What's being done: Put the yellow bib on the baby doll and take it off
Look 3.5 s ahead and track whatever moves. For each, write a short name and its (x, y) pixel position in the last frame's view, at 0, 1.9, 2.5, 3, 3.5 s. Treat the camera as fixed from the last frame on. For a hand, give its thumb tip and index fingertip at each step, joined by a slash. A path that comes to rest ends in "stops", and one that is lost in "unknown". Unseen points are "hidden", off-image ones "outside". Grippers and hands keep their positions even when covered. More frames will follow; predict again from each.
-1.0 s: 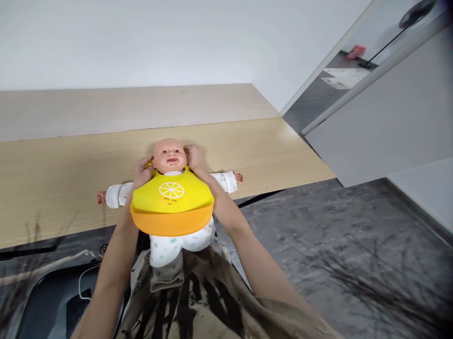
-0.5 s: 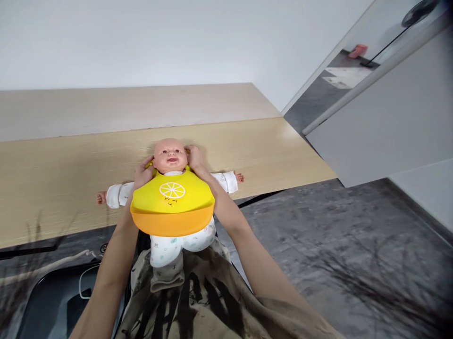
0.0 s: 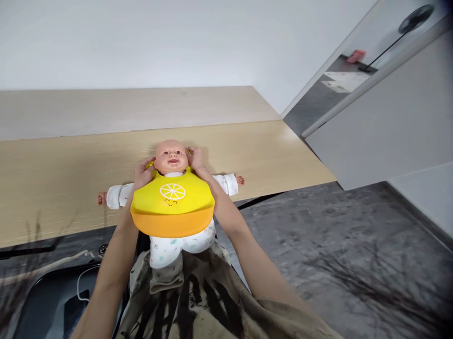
yellow bib with orange pocket: (173, 202) (305, 156) (257, 149) (256, 156) (256, 162)
right hand: (196, 170)/(189, 163) (350, 95)/(344, 122) (293, 125)/(295, 134) unknown

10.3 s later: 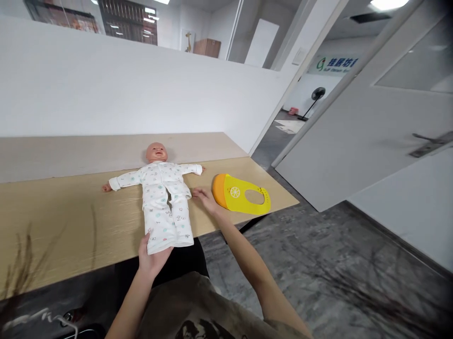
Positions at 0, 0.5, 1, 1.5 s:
left hand: (153, 232)/(159, 221) (167, 261)/(184, 247) (113, 198)/(115, 199) (108, 192)/(106, 192)
right hand: (194, 190)/(193, 191) (202, 213)/(198, 211) unknown

